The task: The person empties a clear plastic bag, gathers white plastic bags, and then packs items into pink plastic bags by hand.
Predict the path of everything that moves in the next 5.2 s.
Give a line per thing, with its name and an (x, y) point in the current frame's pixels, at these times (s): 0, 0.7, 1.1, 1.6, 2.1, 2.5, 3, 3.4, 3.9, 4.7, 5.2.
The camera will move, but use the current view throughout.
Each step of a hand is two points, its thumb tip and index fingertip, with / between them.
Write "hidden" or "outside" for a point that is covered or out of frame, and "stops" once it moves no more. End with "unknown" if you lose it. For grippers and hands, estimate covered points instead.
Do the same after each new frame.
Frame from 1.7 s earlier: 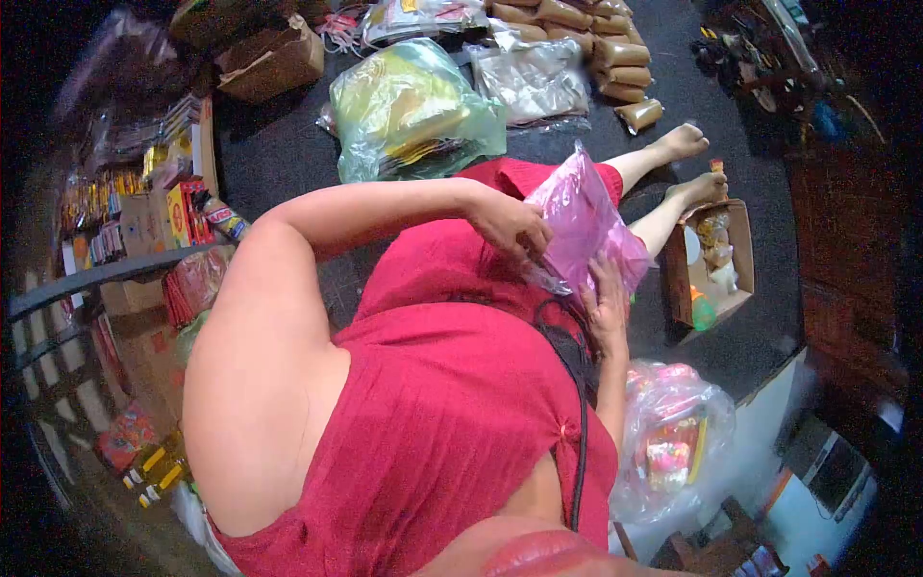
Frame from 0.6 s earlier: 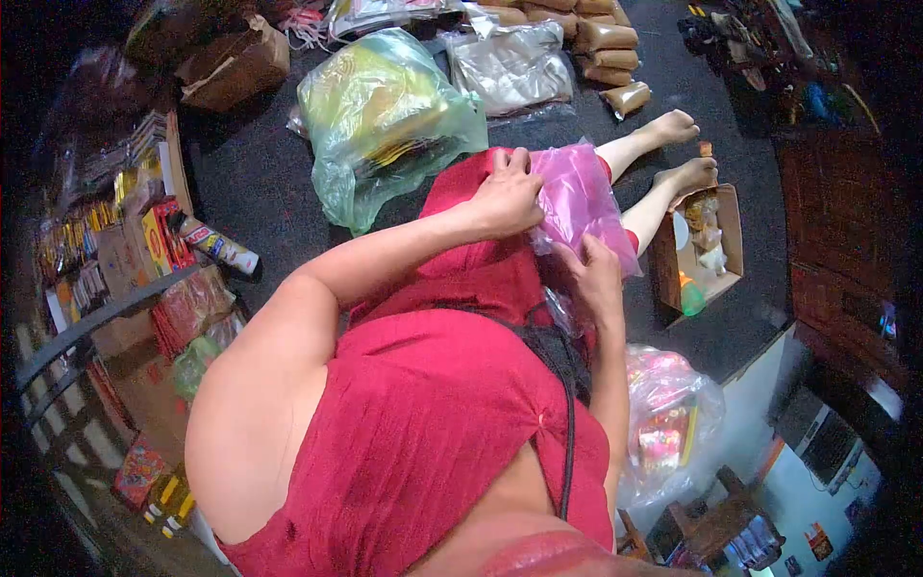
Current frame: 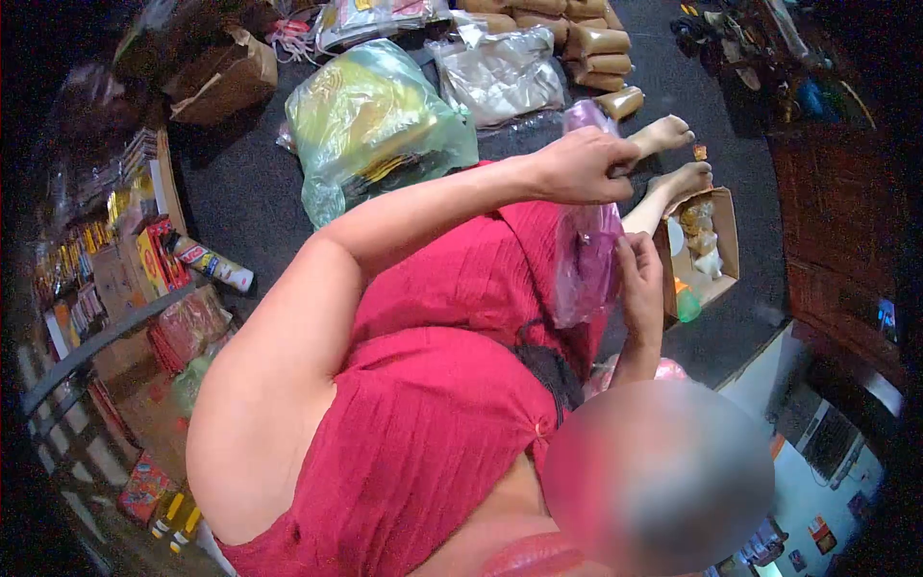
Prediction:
clear pack of pink plastic bags: (587, 238) (521, 190) (521, 107) (555, 111) stops
pink plastic carrier bag: hidden hidden (508, 115) (539, 90) (530, 159) (563, 172) (551, 280) (550, 310) (629, 277) (657, 342) (656, 355)
left hand: (620, 186)/(614, 166) (561, 159)/(573, 142) (568, 60)/(596, 42) (488, 158)/(488, 156) (524, 148)/(526, 139) (565, 191)/(583, 178) (615, 245)/(605, 224) (643, 289)/(658, 269) (604, 190)/(605, 172) (597, 179)/(612, 169) (638, 300)/(627, 293)
right hand: (618, 241)/(614, 245) (533, 187)/(532, 170) (545, 94)/(541, 101) (580, 81)/(575, 78) (581, 188)/(597, 182) (587, 201)/(586, 193) (624, 277)/(625, 261) (652, 290)/(649, 281) (704, 318)/(714, 296) (722, 388)/(730, 373) (725, 380)/(729, 373)

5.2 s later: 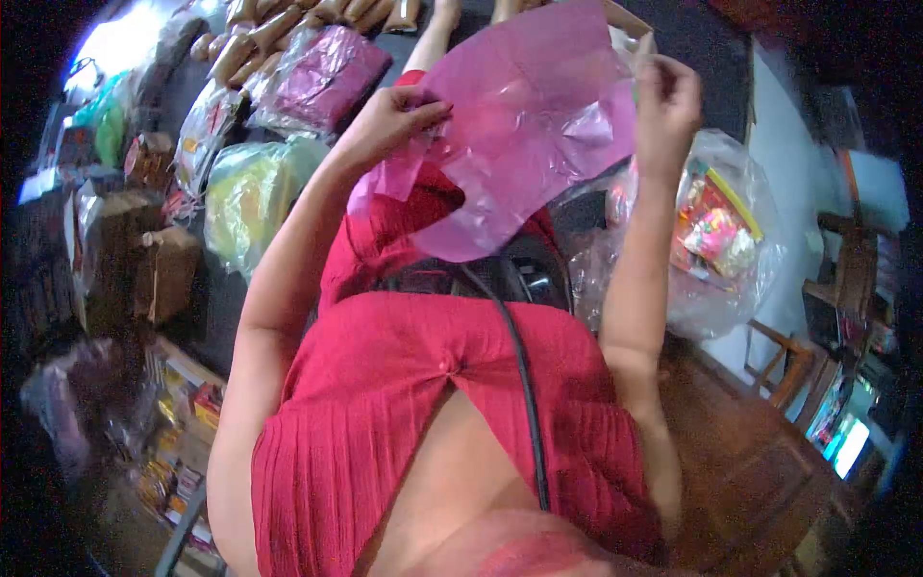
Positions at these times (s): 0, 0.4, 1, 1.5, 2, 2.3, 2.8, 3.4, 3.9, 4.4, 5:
pink plastic carrier bag: (522, 130) (415, 148) (417, 157) (428, 160) (448, 94) (510, 144) (577, 132) (533, 115) (502, 111) (494, 116) (461, 75)
bundle of yellow paper packets and colorful offerings: (715, 228) (715, 228) (715, 228) (715, 228) (715, 228) (715, 228) (711, 231) (708, 215) (699, 219) (698, 223) (707, 211)
left hand: (445, 110)/(444, 116) (410, 109)/(414, 114) (386, 99)/(389, 106) (421, 105)/(398, 110) (385, 103)/(369, 90) (434, 161)/(456, 135) (505, 157)/(517, 145) (496, 164)/(495, 152) (466, 166)/(462, 155) (457, 166)/(453, 154) (429, 120)/(417, 113)
right hand: (621, 73)/(631, 68) (452, 154)/(453, 121) (472, 149)/(467, 124) (460, 169)/(465, 162) (545, 134)/(540, 101) (590, 181)/(581, 156) (712, 281)/(715, 265) (712, 233)/(733, 199) (704, 252)/(726, 197) (704, 258)/(713, 210) (720, 240)/(734, 195)

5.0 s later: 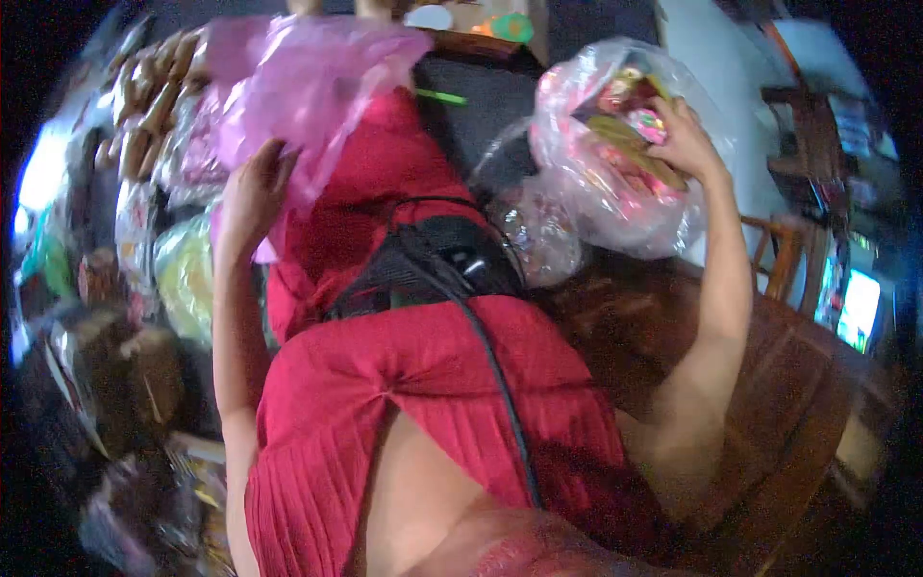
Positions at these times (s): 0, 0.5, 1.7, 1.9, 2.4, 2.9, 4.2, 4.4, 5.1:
pink plastic carrier bag: (310, 94) (356, 124) (271, 187) (262, 185) (264, 208) (245, 249) (306, 208) (292, 206) (294, 196)
bundle of yellow paper packets and colorful offerings: (635, 123) (457, 26) (306, 115) (269, 117) (220, 140) (194, 176) (320, 114) (318, 116) (332, 136)
left hand: (294, 152)/(285, 149) (376, 152)/(371, 141) (250, 199)/(249, 173) (266, 199)/(278, 171) (293, 204)/(260, 166) (234, 224)/(201, 198) (266, 165)/(270, 137) (261, 153)/(268, 118) (253, 158)/(253, 111)
right hand: (657, 149)/(656, 98) (510, 16)/outside (319, 122)/(297, 55) (271, 116)/(248, 43) (199, 136)/(174, 67) (173, 174)/(142, 102) (368, 153)/(345, 107) (371, 163)/(343, 120) (356, 160)/(329, 150)

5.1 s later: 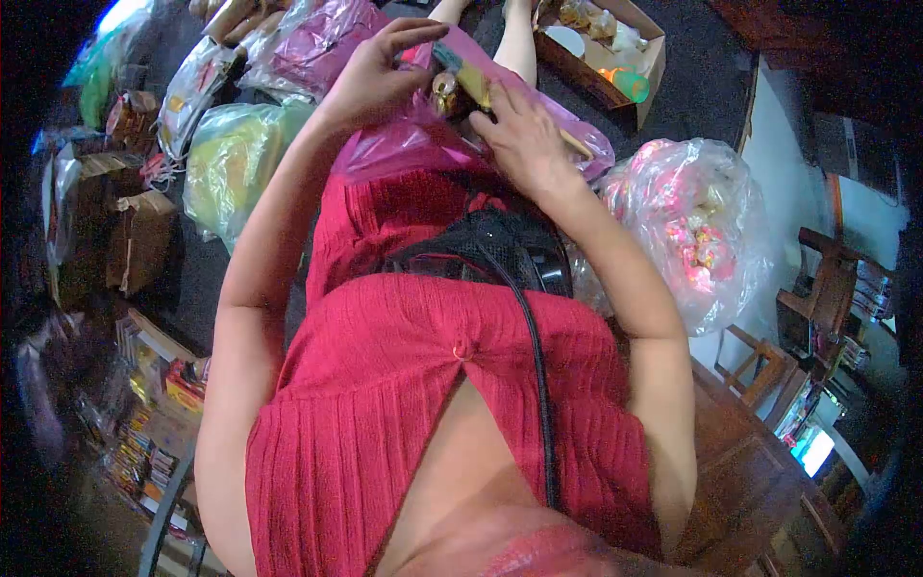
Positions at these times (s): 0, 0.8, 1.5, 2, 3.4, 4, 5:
pink plastic carrier bag: (440, 130) (419, 104) (451, 104) (434, 108) (437, 167) (442, 166) (426, 173)
bundle of yellow paper packets and colorful offerings: (483, 98) (455, 103) (477, 92) (470, 104) (459, 154) (462, 146) (468, 155)
left hand: (422, 72)/(449, 32) (322, 113)/(350, 80) (399, 92)/(391, 77) (364, 92)/(366, 88) (423, 160)/(434, 157) (426, 128)/(454, 146) (434, 115)/(454, 109)
right hand: (497, 132)/(481, 109) (502, 122)/(488, 94) (538, 130)/(523, 77) (552, 145)/(558, 136) (517, 180)/(508, 183) (527, 134)/(499, 140) (511, 153)/(492, 133)

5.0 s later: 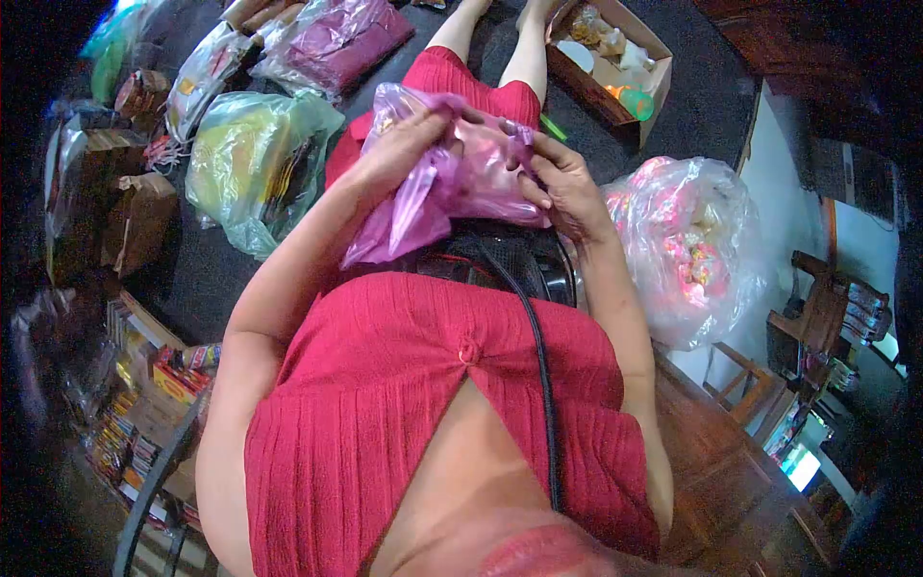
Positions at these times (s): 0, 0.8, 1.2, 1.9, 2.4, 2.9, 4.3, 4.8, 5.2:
pink plastic carrier bag: (440, 170) (443, 174) (443, 172) (455, 130) (476, 122) (487, 136) (468, 118) (448, 116) (446, 116)
bundle of yellow paper packets and colorful offerings: (483, 156) (458, 139) (457, 144) (483, 124) (498, 105) (497, 132) (479, 104) (459, 105) (457, 102)
left hand: (454, 114)/(472, 110) (499, 164)/(489, 141) (481, 137)/(485, 140) (480, 171)/(493, 156) (510, 181)/(507, 155) (446, 163)/(448, 172) (487, 144)/(501, 128) (484, 150)/(483, 122) (486, 145)/(485, 128)
right hand: (524, 157)/(507, 137) (499, 161)/(514, 153) (506, 164)/(521, 159) (540, 154)/(560, 160) (520, 151)/(538, 162) (559, 150)/(570, 167) (533, 140)/(514, 125) (512, 145)/(515, 131) (505, 127)/(507, 124)

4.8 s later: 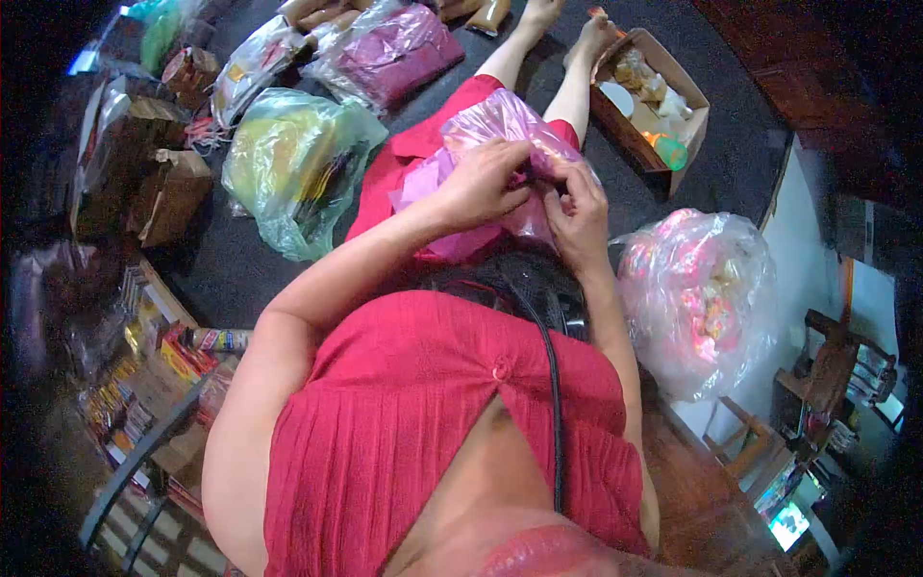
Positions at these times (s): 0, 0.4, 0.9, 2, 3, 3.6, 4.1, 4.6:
pink plastic carrier bag: (493, 151) (491, 150) (491, 155) (479, 165) (481, 164) (490, 170) (466, 170) (415, 136)
bundle of yellow paper packets and colorful offerings: (505, 141) (502, 138) (499, 144) (488, 155) (494, 151) (500, 157) (475, 156) (425, 126)
left hand: (523, 189)/(525, 161) (525, 184)/(527, 168) (525, 189)/(526, 173) (533, 201)/(527, 186) (521, 205)/(521, 181) (534, 206)/(537, 186) (503, 200)/(500, 172) (448, 139)/(439, 119)
right hand: (550, 187)/(555, 174) (546, 169)/(547, 166) (540, 186)/(536, 180) (547, 188)/(537, 186) (556, 192)/(556, 188) (562, 200)/(564, 196) (549, 195)/(551, 189) (538, 176)/(540, 174)

